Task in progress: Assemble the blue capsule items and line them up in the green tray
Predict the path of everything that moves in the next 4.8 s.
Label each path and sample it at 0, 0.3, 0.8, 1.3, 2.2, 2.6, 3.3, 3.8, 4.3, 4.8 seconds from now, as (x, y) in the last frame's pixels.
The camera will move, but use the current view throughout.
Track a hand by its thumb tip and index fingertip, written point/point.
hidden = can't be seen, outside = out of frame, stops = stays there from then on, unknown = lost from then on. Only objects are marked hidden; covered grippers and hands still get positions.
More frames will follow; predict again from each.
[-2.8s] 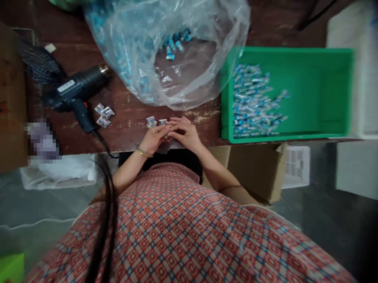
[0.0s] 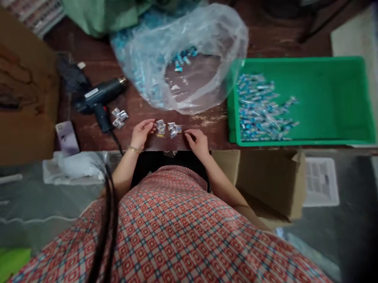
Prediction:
blue capsule: hidden hidden hidden hidden (189, 73) (177, 118) (188, 138) (192, 137) (182, 134) (191, 84)
left hand: (157, 122)/(156, 120) (159, 131)/(160, 129) (171, 130)/(171, 132) (176, 130)/(175, 132) (162, 124)/(157, 126) (176, 130)/(169, 131) (191, 141)/(190, 141) (192, 147)/(188, 141) (174, 146)/(171, 146) (155, 115)/(156, 118)
right hand: (187, 133)/(184, 132) (176, 131)/(175, 128) (250, 112)/(251, 109) (175, 127)/(175, 130) (184, 75)/(185, 74) (175, 119)/(178, 117) (189, 137)/(191, 137) (193, 141)/(196, 137) (184, 132)/(186, 133) (190, 85)/(191, 82)

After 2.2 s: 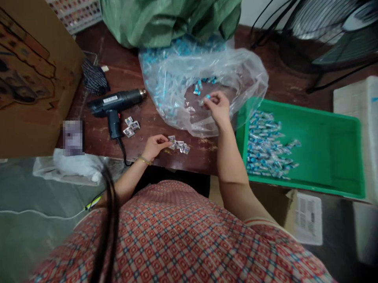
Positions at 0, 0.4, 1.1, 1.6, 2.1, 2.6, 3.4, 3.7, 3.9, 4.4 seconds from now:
black heat gun: (115, 102) (115, 102) (115, 102) (115, 102) (115, 102) (115, 102) (116, 100) (108, 99) (127, 98) outside
blue capsule: (206, 99) (190, 142) (196, 161) (200, 160) (190, 155) (204, 108) stops
left hand: (175, 144)/(168, 144) (188, 153)/(179, 151) (200, 167)/(197, 164) (199, 171)/(194, 163) (181, 166)/(177, 165) (165, 130)/(166, 133) (128, 118)/(116, 115) (120, 118)/(109, 114) (139, 129)/(126, 117) (266, 242)/(310, 237)
right hand: (202, 100)/(202, 99) (190, 145)/(192, 142) (198, 162)/(200, 162) (201, 166)/(204, 162) (194, 155)/(194, 155) (204, 109)/(206, 106) (180, 127)/(179, 123) (137, 122)/(138, 119) (123, 126)/(134, 111) (337, 239)/(320, 223)

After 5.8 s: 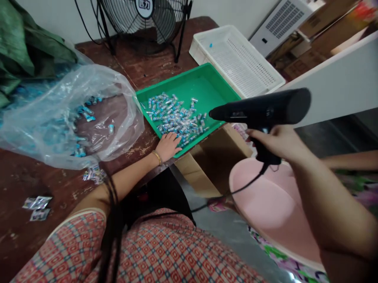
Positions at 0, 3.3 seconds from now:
black heat gun: (263, 112) (242, 92)
pile of sleeved blue capsules: (176, 118) (173, 110)
left hand: (180, 148)/(181, 139) (151, 146)/(152, 143)
right hand: (231, 140)/(238, 141) (233, 114)/(236, 117)

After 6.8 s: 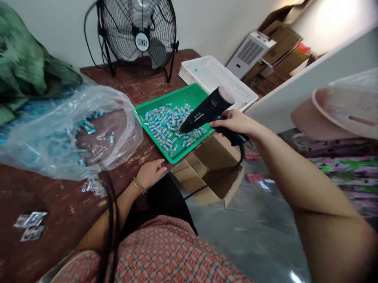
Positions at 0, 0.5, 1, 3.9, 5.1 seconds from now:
black heat gun: (209, 110) (224, 104) (239, 97) (240, 107) (228, 97)
pile of sleeved blue capsules: (170, 126) (173, 127) (180, 123) (176, 124) (176, 124)
left hand: (165, 168)/(165, 161) (170, 147)/(166, 127) (177, 131)/(174, 119) (157, 160)/(158, 154) (140, 166)/(139, 158)

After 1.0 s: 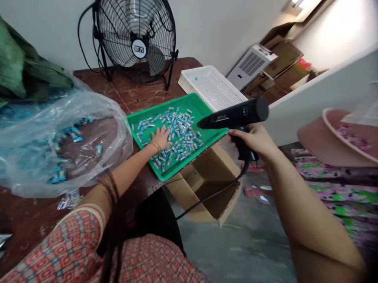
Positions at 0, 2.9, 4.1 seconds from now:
black heat gun: (237, 116) (237, 129) (225, 115)
left hand: (171, 143)/(169, 130) (143, 179)/(145, 170) (124, 184)/(125, 173)
right hand: (227, 131)/(232, 133) (228, 147)/(233, 150) (214, 129)/(219, 131)

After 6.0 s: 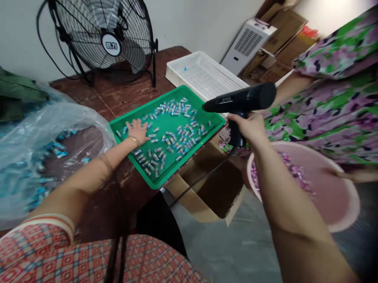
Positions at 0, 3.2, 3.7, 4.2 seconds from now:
left hand: (151, 139)/(147, 125) (124, 148)/(123, 139) (76, 218)/(81, 204) (69, 227)/(75, 216)

